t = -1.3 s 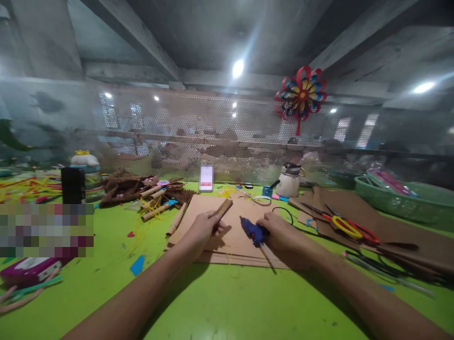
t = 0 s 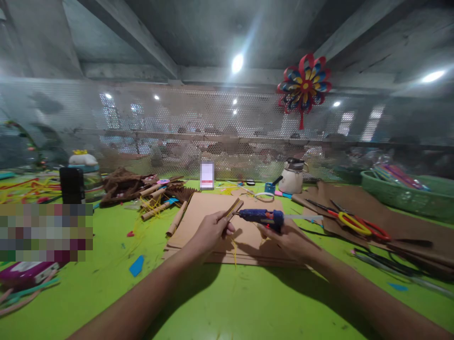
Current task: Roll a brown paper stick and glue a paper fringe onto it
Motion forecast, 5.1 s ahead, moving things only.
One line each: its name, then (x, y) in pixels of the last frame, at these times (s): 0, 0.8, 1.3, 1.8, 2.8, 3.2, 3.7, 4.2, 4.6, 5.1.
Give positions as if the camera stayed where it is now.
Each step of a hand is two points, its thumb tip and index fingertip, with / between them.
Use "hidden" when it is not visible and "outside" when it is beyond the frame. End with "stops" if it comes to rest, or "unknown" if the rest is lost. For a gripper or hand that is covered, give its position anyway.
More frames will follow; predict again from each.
blue hot glue gun: (264, 217) (266, 214) (270, 209) stops
right hand: (260, 228)/(260, 232) (262, 224)/(261, 226) (265, 219)/(262, 218) (267, 216)/(262, 212) (268, 215)/(268, 222) (269, 214)/(275, 229) (268, 215)/(277, 231) stops

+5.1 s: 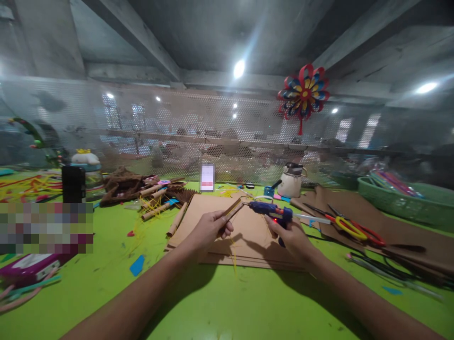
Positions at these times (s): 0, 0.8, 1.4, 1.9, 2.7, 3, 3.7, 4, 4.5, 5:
blue hot glue gun: (272, 210) (269, 215) (266, 219) (272, 211) (260, 224) (261, 224) (262, 224) (263, 223) (270, 214) (260, 214)
right hand: (267, 219)/(276, 234) (265, 222)/(273, 238) (261, 227)/(267, 242) (268, 219)/(275, 235) (258, 233)/(257, 235) (259, 234)/(256, 234) (260, 234)/(256, 229) (261, 234)/(258, 231) (267, 222)/(263, 221) unknown

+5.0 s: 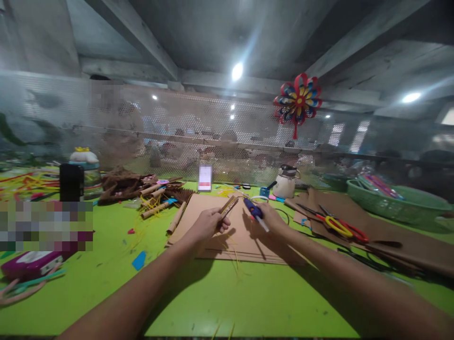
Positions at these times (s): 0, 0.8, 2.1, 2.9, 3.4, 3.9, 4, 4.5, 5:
blue hot glue gun: (257, 211) (240, 212) stops
folded brown paper stick with yellow string: (226, 210) (232, 211) (232, 217) (220, 209) (212, 209) (217, 214) (214, 213) (213, 209) (212, 207)
left hand: (224, 220)/(229, 222) (230, 220)/(237, 220) (239, 216)/(238, 223) (219, 208)/(222, 214) (212, 206)/(216, 208) (215, 207)/(215, 216) (210, 208)/(212, 214) (210, 203)/(213, 210) (209, 196)/(215, 209)

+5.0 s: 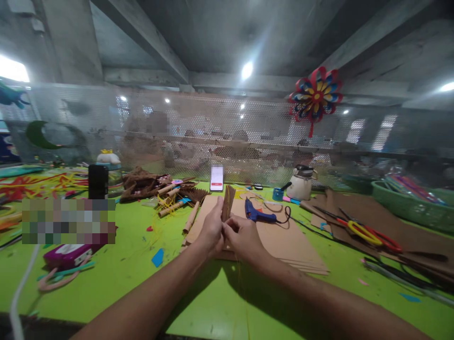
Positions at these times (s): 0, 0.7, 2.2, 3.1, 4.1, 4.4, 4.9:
folded brown paper stick with yellow string: (227, 207) (225, 207) (228, 208) (230, 208) (228, 209) (229, 209) (238, 211)
right hand: (224, 226)/(224, 234) (231, 223)/(229, 226) (236, 231)/(231, 232) (227, 231)/(225, 236) (229, 239)/(231, 245) (232, 240)/(230, 246) (251, 205)/(251, 200)

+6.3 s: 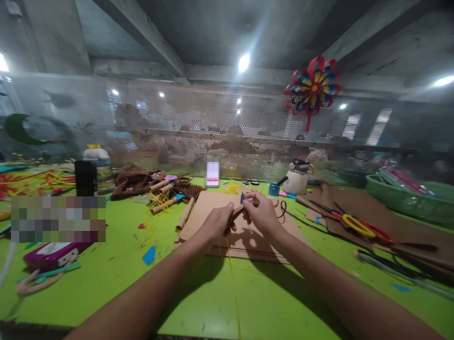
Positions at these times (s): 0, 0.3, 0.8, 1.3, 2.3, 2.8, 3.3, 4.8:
left hand: (236, 208)/(240, 224) (242, 212)/(243, 221) (241, 214)/(238, 221) (242, 216)/(239, 223) (241, 212)/(244, 222) (243, 215)/(239, 225) (242, 213)/(242, 223) (237, 210)/(244, 218)
right hand: (244, 201)/(244, 199) (243, 203)/(243, 200) (237, 208)/(241, 195) (243, 203)/(242, 198) (242, 203)/(240, 200) (237, 207)/(237, 203) (241, 204)/(241, 203) (245, 197)/(244, 199)

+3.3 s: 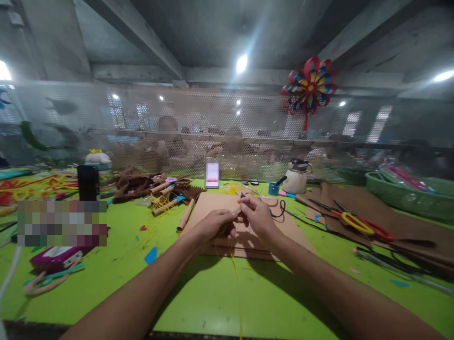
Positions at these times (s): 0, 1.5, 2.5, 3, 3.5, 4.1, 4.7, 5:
folded brown paper stick with yellow string: (233, 219) (236, 215) (233, 222) (232, 225) (231, 227) (232, 233) (216, 207) (213, 205)
left hand: (240, 214)/(240, 223) (236, 211)/(242, 218) (241, 216)/(239, 227) (242, 218)/(241, 225) (241, 221)/(242, 225) (241, 218)/(246, 227) (214, 193)/(220, 195) (211, 192)/(217, 194)
right hand: (240, 205)/(239, 203) (243, 198)/(242, 200) (240, 206)/(235, 206) (241, 206)/(237, 202) (241, 206)/(237, 201) (237, 205)/(234, 204) (220, 227)/(222, 237) (214, 240)/(219, 251)

